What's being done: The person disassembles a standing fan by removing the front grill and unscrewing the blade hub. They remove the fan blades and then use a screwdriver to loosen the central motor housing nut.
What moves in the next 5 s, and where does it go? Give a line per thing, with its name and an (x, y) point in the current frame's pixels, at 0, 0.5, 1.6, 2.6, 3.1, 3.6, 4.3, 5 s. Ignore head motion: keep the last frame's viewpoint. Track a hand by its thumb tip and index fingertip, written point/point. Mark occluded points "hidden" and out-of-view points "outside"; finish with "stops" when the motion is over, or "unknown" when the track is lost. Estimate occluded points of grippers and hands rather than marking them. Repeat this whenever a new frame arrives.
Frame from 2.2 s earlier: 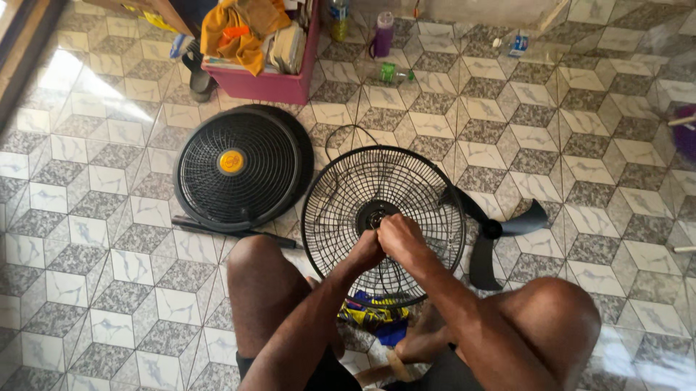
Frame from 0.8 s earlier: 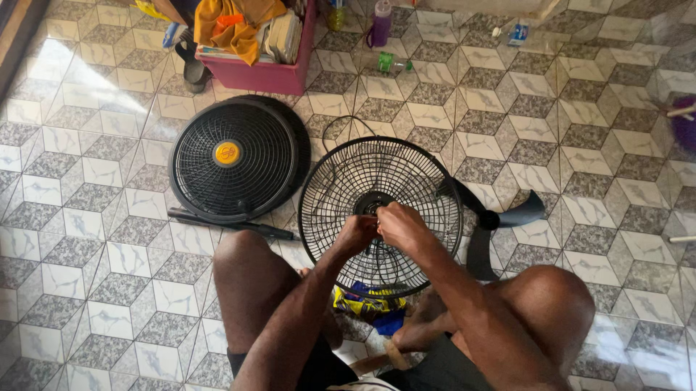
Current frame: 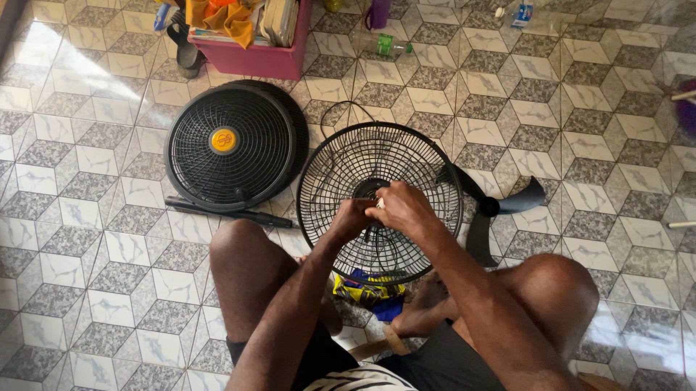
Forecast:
right hand: (373, 215)/(383, 202) (376, 212)/(382, 204) (372, 210)/(378, 206) (373, 218)/(382, 213) (374, 219)/(384, 220) (375, 228)/(386, 217) (371, 223)/(389, 220) (376, 220)/(392, 214)

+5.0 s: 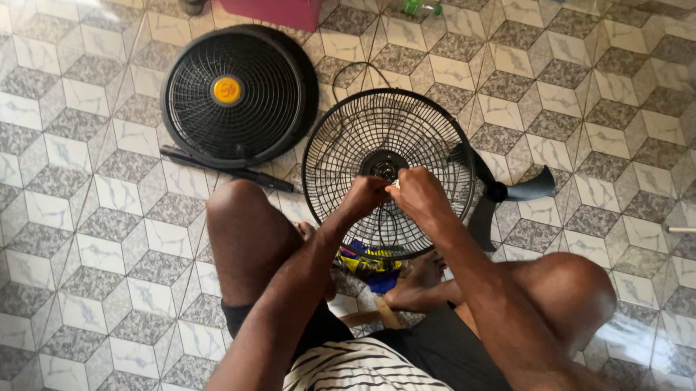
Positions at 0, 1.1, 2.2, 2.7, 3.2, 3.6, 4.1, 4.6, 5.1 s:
left hand: (390, 195)/(389, 191) (394, 198)/(393, 191) (391, 193)/(393, 185) (367, 192)/(367, 194) (372, 183)/(375, 187) (375, 190)/(377, 179) (391, 190)/(396, 184) (384, 188)/(387, 180) (374, 190)/(378, 183)
right hand: (387, 191)/(405, 186) (388, 192)/(404, 174) (389, 197)/(394, 176) (402, 194)/(393, 177) (393, 191)/(391, 179) (399, 179)/(413, 178) (397, 185)/(417, 171) (390, 196)/(401, 176) (396, 189)/(403, 177)

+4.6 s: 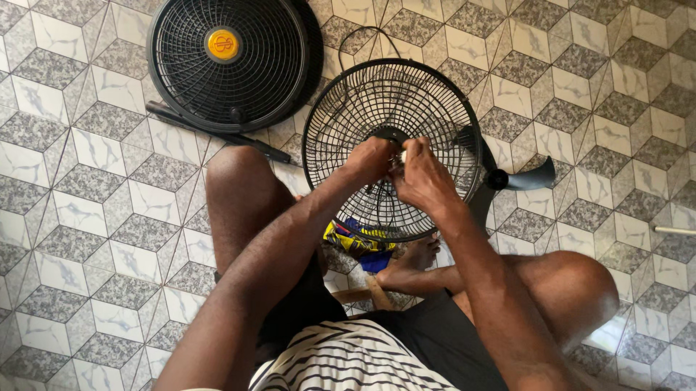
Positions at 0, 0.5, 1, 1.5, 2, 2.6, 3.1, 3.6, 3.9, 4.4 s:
screwdriver with white and red handle: (402, 157) (407, 162) hidden hidden hidden (402, 164) (406, 160) (405, 148) (396, 127) (400, 125)
left hand: (390, 165)/(394, 157) (379, 166)/(384, 160) (386, 172)/(389, 165) (388, 175)/(389, 167) (385, 173)/(389, 167) (390, 172)/(394, 165) (404, 177)/(405, 158) (407, 159)/(408, 144) (399, 142)/(393, 125) (403, 143)/(394, 121)
right hand: (398, 175)/(412, 154) (405, 168)/(414, 156) (398, 173)/(399, 149) (402, 166)/(410, 157) (404, 167)/(413, 156) (405, 173)/(407, 158) (405, 178)/(404, 152) (410, 167)/(415, 136) (417, 160)/(415, 157) (388, 180)/(395, 178)

